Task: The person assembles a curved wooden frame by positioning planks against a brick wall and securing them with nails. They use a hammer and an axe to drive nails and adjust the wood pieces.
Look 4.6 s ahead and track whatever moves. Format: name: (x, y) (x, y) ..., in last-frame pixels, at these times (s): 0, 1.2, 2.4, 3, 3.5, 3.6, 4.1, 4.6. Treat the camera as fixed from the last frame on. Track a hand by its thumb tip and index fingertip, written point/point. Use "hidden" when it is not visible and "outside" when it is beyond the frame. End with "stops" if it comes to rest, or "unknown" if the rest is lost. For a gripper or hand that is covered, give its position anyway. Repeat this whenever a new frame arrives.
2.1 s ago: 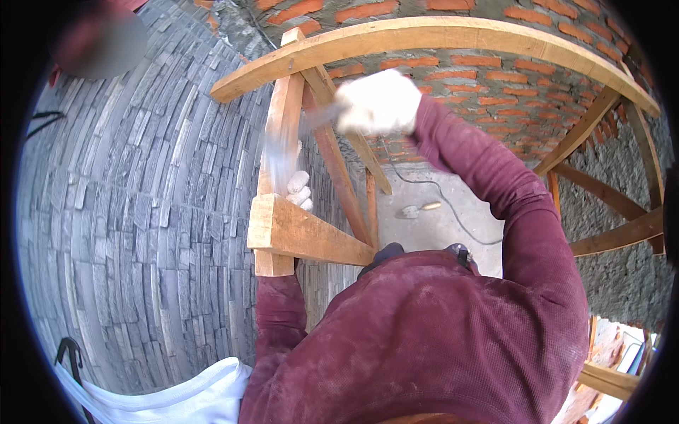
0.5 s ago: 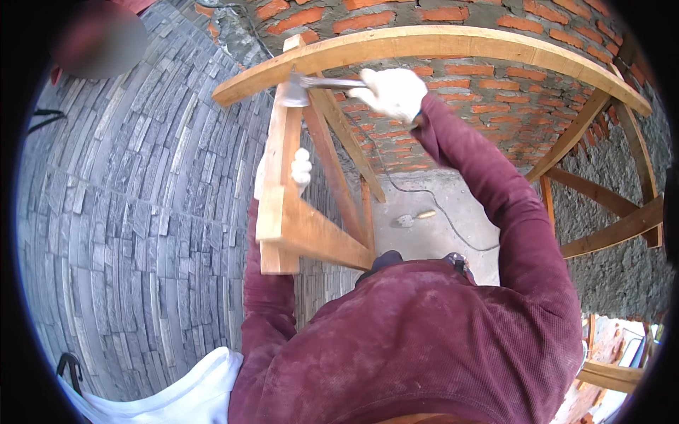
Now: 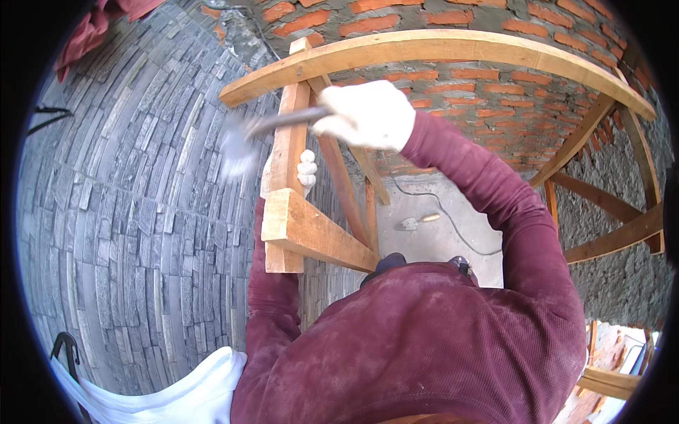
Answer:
small axe with dark metal handle: (284, 120) (325, 115) (259, 181) (320, 92) (391, 131) (394, 128) (328, 113) (331, 134)
left hand: (279, 148)/(302, 148) (281, 141)/(298, 149) (288, 144)/(304, 148) (278, 138)/(298, 149) (274, 167)/(294, 168) (263, 171)/(304, 173) (318, 243)/(228, 272) (274, 268)/(237, 279)
right hand: (320, 129)/(336, 115) (358, 118)/(371, 107) (311, 163)/(321, 140) (343, 100)/(364, 94) (395, 156)/(402, 155) (391, 154)/(395, 153) (319, 110)/(318, 106) (324, 113)/(320, 105)

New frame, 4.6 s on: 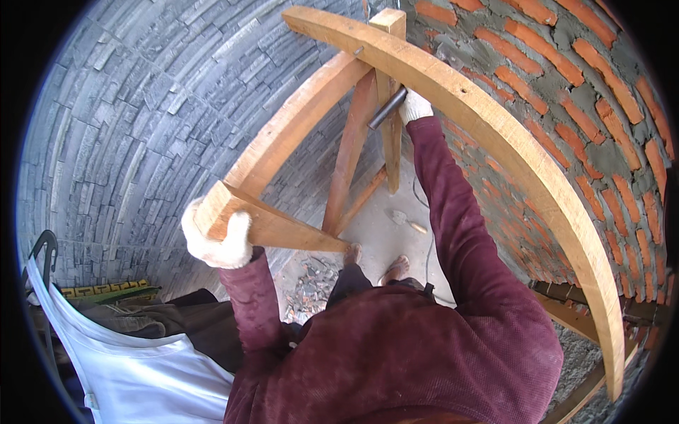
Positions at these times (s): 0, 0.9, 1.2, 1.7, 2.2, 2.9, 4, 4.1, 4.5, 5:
small axe with dark metal handle: (394, 103) (443, 204) (409, 234) (414, 75) (393, 16) (390, 37) outside (379, 3) (408, 18) (416, 3)
left hand: (238, 211)/(203, 197) (232, 212)/(214, 151) (242, 211)/(228, 156) (256, 193)/(212, 163) (245, 190)/(215, 185) (260, 178)/(228, 166) (243, 189)/(219, 177) (251, 183)/(226, 171) (251, 181)/(227, 180) (258, 176)/(230, 173)
right hand: (403, 81)/(406, 71) (426, 225)/(427, 230) (399, 264)/(409, 254) (470, 122)/(504, 106) (440, 18)/outside (436, 19)/(451, 2) (399, 5)/outside outside (461, 18)/(486, 6) (468, 3)/outside

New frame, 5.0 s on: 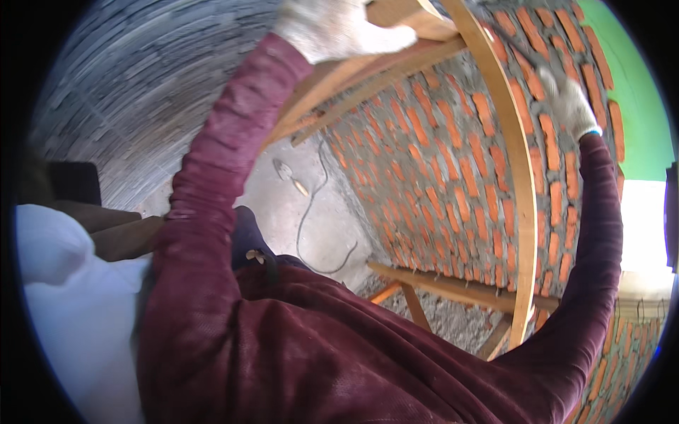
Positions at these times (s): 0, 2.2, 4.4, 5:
small axe with dark metal handle: (509, 42) (582, 35) (510, 59) (526, 54)
left hand: (409, 29)/outside (383, 90)/(301, 31) (390, 79)/(330, 9) (384, 78)/(330, 10)
right hand: (541, 72)/(544, 67) (564, 55)/(560, 47) (547, 71)/(557, 71) (553, 88)/(550, 88)

